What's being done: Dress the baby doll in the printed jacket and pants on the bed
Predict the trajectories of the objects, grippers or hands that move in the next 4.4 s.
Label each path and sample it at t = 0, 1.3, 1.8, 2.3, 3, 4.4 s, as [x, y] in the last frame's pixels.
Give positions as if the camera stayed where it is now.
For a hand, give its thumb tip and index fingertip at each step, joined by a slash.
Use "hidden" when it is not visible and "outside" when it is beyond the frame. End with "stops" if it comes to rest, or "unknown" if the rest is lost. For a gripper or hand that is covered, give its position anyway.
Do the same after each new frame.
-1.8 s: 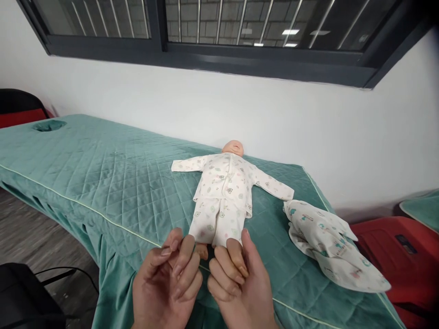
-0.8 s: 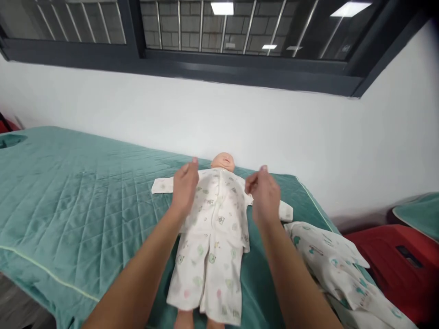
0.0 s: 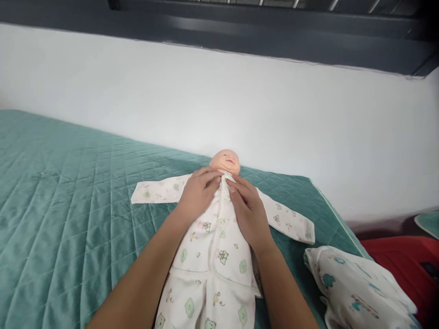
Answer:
cream printed baby jacket: [218, 222] [218, 222] [218, 222] [218, 222] [218, 222] [214, 235]
left hand: [218, 178]/[229, 177] [224, 191]/[229, 193] [226, 197]/[225, 197] [226, 210]/[219, 220] [222, 226]/[217, 225] [223, 223]/[218, 220]
right hand: [232, 188]/[226, 181] [238, 209]/[228, 198] [231, 209]/[223, 199] [228, 223]/[230, 194] [222, 221]/[224, 194] [225, 224]/[225, 225]

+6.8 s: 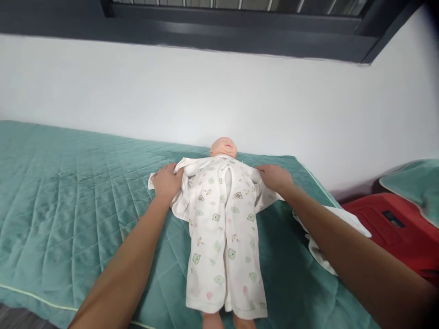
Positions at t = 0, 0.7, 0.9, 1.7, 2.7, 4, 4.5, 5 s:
baby doll: [224, 150] [222, 149] [221, 149] [235, 151] [227, 151] [218, 151] [214, 148] [207, 145]
cream printed baby jacket: [261, 192] [180, 196] [180, 198] [188, 195] [269, 202] [272, 199] [273, 199] [270, 195]
left hand: [181, 167]/[179, 169] [180, 165]/[180, 165] [180, 167]/[180, 163] [173, 172]/[171, 158] [175, 175]/[176, 162] [251, 186]/[253, 184] [248, 176]/[248, 174] [244, 170]/[244, 166]
right hand: [261, 173]/[252, 173] [187, 173]/[183, 167] [186, 171]/[185, 170] [195, 166]/[193, 162] [251, 176]/[246, 165] [267, 177]/[262, 170] [273, 181]/[265, 170] [275, 180]/[267, 169]

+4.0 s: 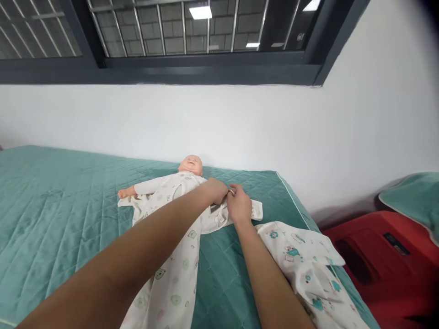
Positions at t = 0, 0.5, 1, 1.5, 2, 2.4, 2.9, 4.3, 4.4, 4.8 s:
baby doll: [191, 168] [183, 166] [174, 163] [182, 171] stops
cream printed baby jacket: [218, 216] [220, 216] [219, 212] [209, 212] stops
cream printed baby pants: [171, 270] [171, 270] [171, 270] [171, 270] [171, 270] [170, 231] [167, 238] [168, 262] [168, 261] [169, 266]
left hand: [218, 202]/[222, 200] [211, 193]/[213, 190] [206, 186]/[209, 182] [162, 180]/[161, 174] [159, 182]/[161, 177] [177, 174]/[177, 168] [174, 176]/[176, 179] [145, 232]/[151, 222] stops
right hand: [232, 193]/[229, 186] [238, 197]/[232, 186] [242, 196]/[236, 185] [227, 191]/[223, 180] [199, 191]/[201, 187] [197, 192]/[201, 187] [191, 195]/[197, 181] [184, 196]/[190, 205] [185, 197]/[191, 207] [194, 222]/[193, 230]

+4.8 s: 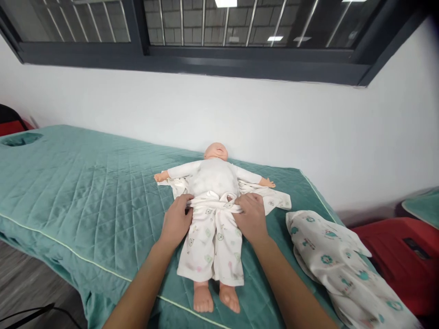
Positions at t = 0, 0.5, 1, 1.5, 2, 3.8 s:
cream printed baby pants: [213, 238] [215, 238] [215, 221] [215, 228] [210, 231] hidden
left hand: [190, 208]/[194, 199] [192, 206]/[196, 197] [196, 191]/[199, 185] [192, 221]/[195, 208] [189, 221]/[195, 216] [70, 269]/[95, 232]
right hand: [235, 204]/[235, 211] [234, 206]/[238, 206] [229, 212]/[236, 209] [234, 212]/[241, 219] [226, 233]/[230, 233] unknown

